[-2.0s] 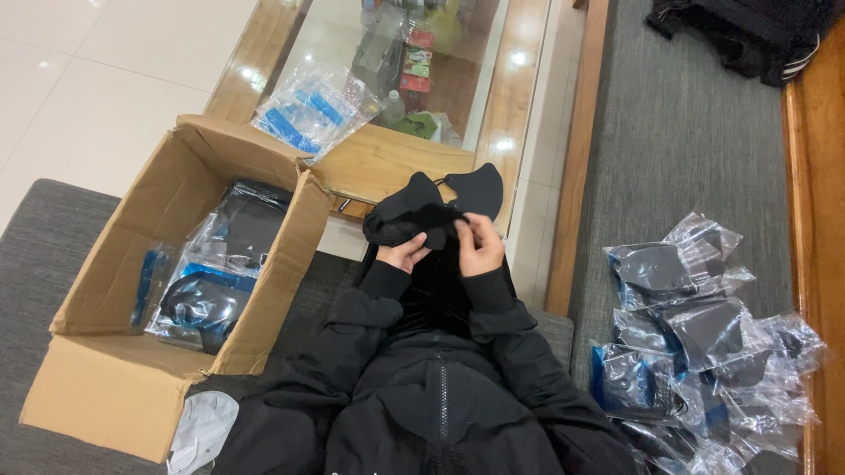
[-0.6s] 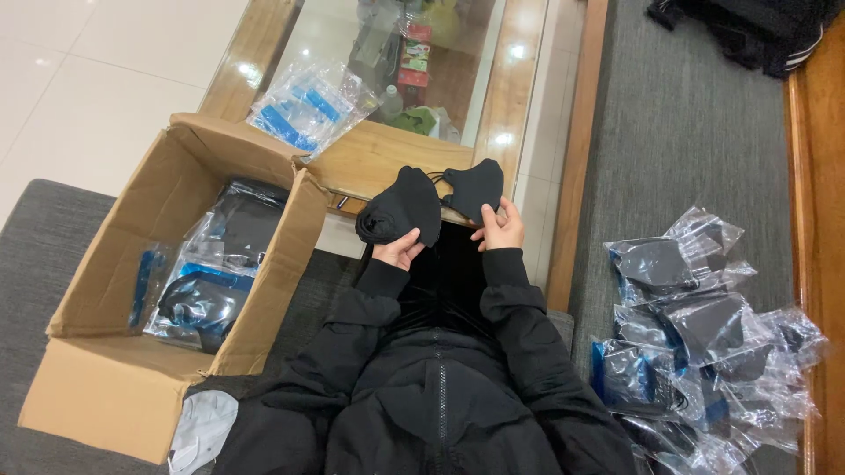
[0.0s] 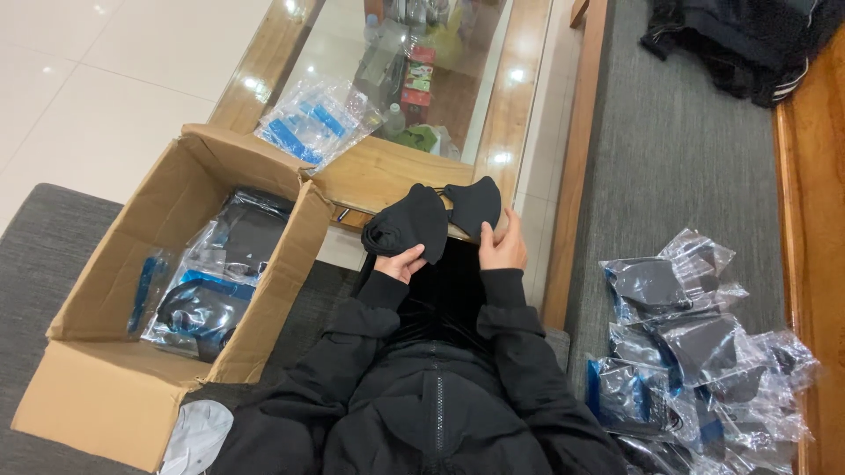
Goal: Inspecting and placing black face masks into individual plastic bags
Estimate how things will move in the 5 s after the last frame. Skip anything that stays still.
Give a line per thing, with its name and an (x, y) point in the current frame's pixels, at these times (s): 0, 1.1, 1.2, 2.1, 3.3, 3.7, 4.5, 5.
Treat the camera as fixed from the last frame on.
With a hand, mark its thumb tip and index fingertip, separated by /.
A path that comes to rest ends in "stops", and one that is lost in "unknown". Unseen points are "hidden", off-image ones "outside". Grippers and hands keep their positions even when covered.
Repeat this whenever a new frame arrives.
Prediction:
black face mask: hidden (424, 218) (425, 218) (459, 201) (473, 202) (479, 206) stops
right hand: (487, 223)/(507, 209) (439, 240)/(438, 229) (435, 242)/(435, 233) (475, 220)/(478, 217) (473, 228)/(483, 215) (460, 227)/(461, 214) (437, 243)/(441, 218) (430, 248)/(429, 239)

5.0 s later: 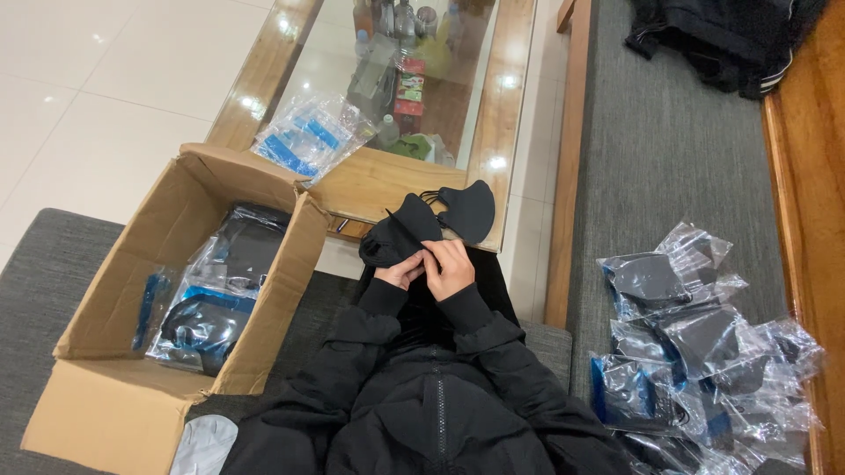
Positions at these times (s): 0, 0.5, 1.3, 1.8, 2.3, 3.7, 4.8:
black face mask: (415, 222) (418, 220) (466, 206) stops
right hand: (422, 251)/(421, 242) (437, 238)/(436, 232) (478, 224)/(484, 221) (472, 228)/(483, 215) (457, 230)/(465, 216) (433, 239)/(442, 223) (429, 246)/(431, 235)

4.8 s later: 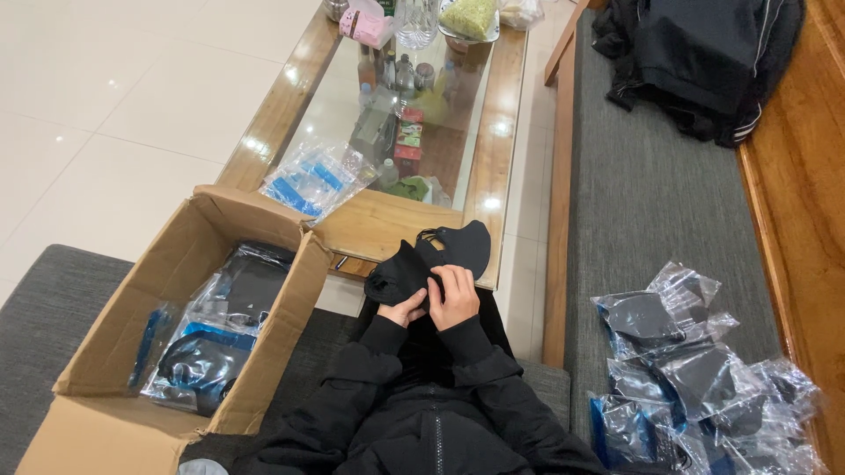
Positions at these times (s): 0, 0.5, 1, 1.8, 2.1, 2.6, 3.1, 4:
black face mask: hidden hidden hidden (424, 254) (461, 240) (461, 241) (469, 239) (469, 239)
left hand: (430, 285)/(408, 276) (425, 280)/(413, 278) (422, 287)/(416, 283) (423, 282)/(412, 282) (412, 271)/(396, 288) (418, 275)/(415, 278) (424, 279)/(415, 271) (425, 287)/(418, 275)
right hand: (429, 278)/(430, 267) (435, 277)/(440, 257) (431, 277)/(438, 268) (434, 273)/(433, 267) (472, 258)/(475, 259) (475, 258)/(486, 253) (447, 262)/(459, 248) (438, 280)/(442, 257)

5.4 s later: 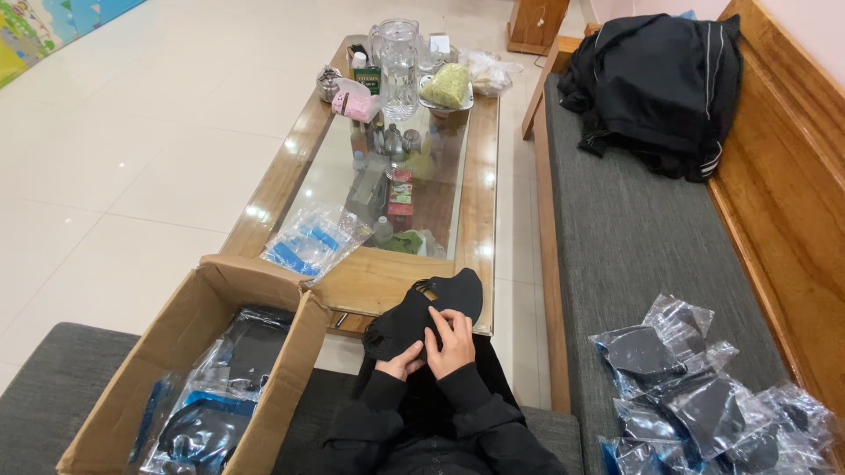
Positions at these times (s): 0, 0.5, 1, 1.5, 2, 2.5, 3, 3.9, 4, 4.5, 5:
stack of black face masks: (400, 327) (399, 325) (392, 326) (396, 326) (396, 322) (399, 322) (401, 326) (405, 325) (407, 326) (412, 341) (396, 332)
black face mask: hidden hidden (414, 307) (421, 304) (455, 292) (456, 292) stops
left hand: (421, 342)/(419, 330) (425, 339)/(404, 331) (420, 332)/(407, 326) (419, 329)/(414, 331) (416, 333)/(417, 337) (420, 335)/(416, 331) (426, 341)/(419, 337) (425, 330)/(411, 328) (428, 331)/(412, 328) (438, 346)/(422, 344) (416, 328)/(403, 330)
right hand: (429, 327)/(431, 307) (426, 331)/(433, 311) (417, 334)/(421, 325) (440, 316)/(435, 310) (468, 307)/(471, 304) (470, 307)/(481, 294) (471, 307)/(474, 294) (431, 329)/(439, 302) (432, 327)/(442, 301) (436, 321)/(437, 316) (423, 340)/(424, 333)

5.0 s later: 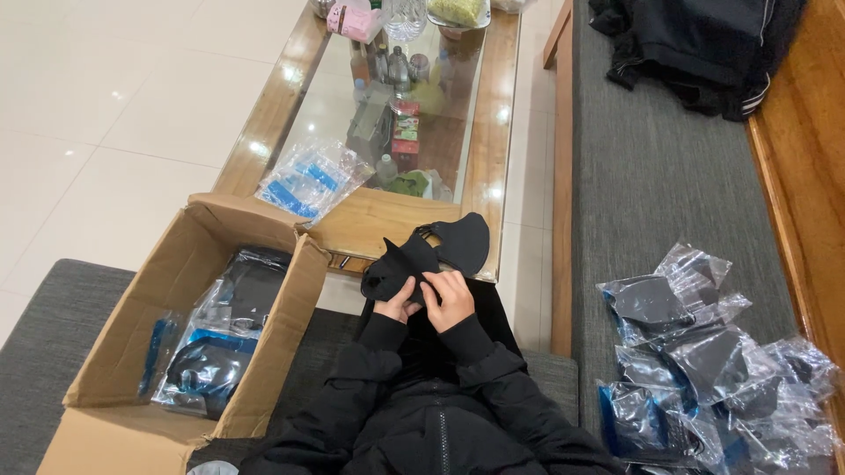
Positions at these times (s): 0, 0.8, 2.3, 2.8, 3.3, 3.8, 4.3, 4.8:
stack of black face masks: (395, 273) (388, 264) (410, 269) (414, 279) (414, 284) (400, 276) (395, 273) (394, 272)
black face mask: (415, 257) (460, 232) (469, 237) stops
left hand: (415, 270)/(402, 271) (408, 277)/(409, 281) (428, 279)/(415, 269) (438, 292)/(420, 283) (441, 295)/(420, 284) (429, 279)/(411, 276) (426, 282)/(415, 282) (424, 274)/(416, 277)
right hand: (421, 283)/(423, 276) (467, 255)/(467, 255) (433, 272)/(445, 245) (439, 268)/(451, 238) (445, 263)/(451, 262) (431, 276)/(433, 269) (425, 281)/(428, 276) (447, 268)/(446, 262)

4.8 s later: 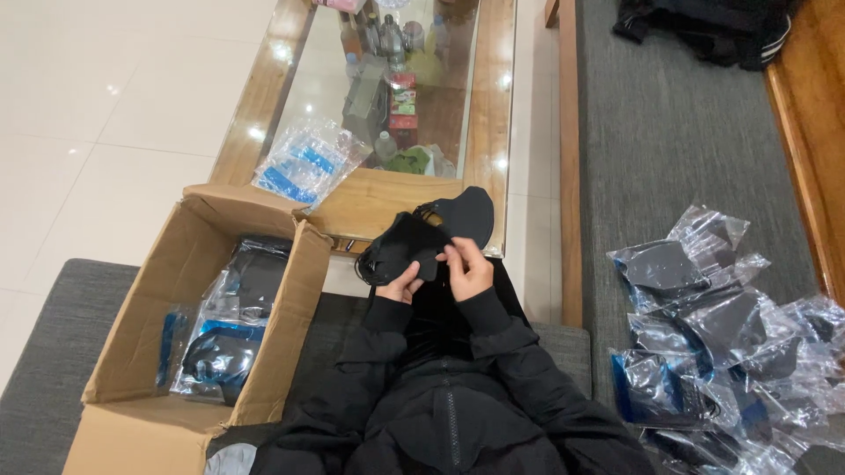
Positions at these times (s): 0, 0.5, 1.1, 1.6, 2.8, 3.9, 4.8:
stack of black face masks: (395, 253) (396, 249) (402, 249) (407, 252) (412, 265) (400, 254) (398, 247)
black face mask: (420, 237) (463, 215) (463, 214) (469, 215) (469, 215) (469, 215) hidden
black face mask: hidden hidden hidden hidden hidden (422, 233) (464, 214)
left hand: (426, 254)/(418, 258) (418, 259)/(413, 260) (423, 258)/(415, 258) (431, 260)/(417, 253) (445, 279)/(427, 263) (431, 263)/(418, 258) (410, 262)/(409, 270)
right hand: (448, 247)/(447, 241) (475, 239)/(477, 237) (474, 241)/(482, 222) (430, 253)/(445, 223) (439, 251)/(440, 245) (439, 249)/(439, 242) (479, 232)/(495, 222)

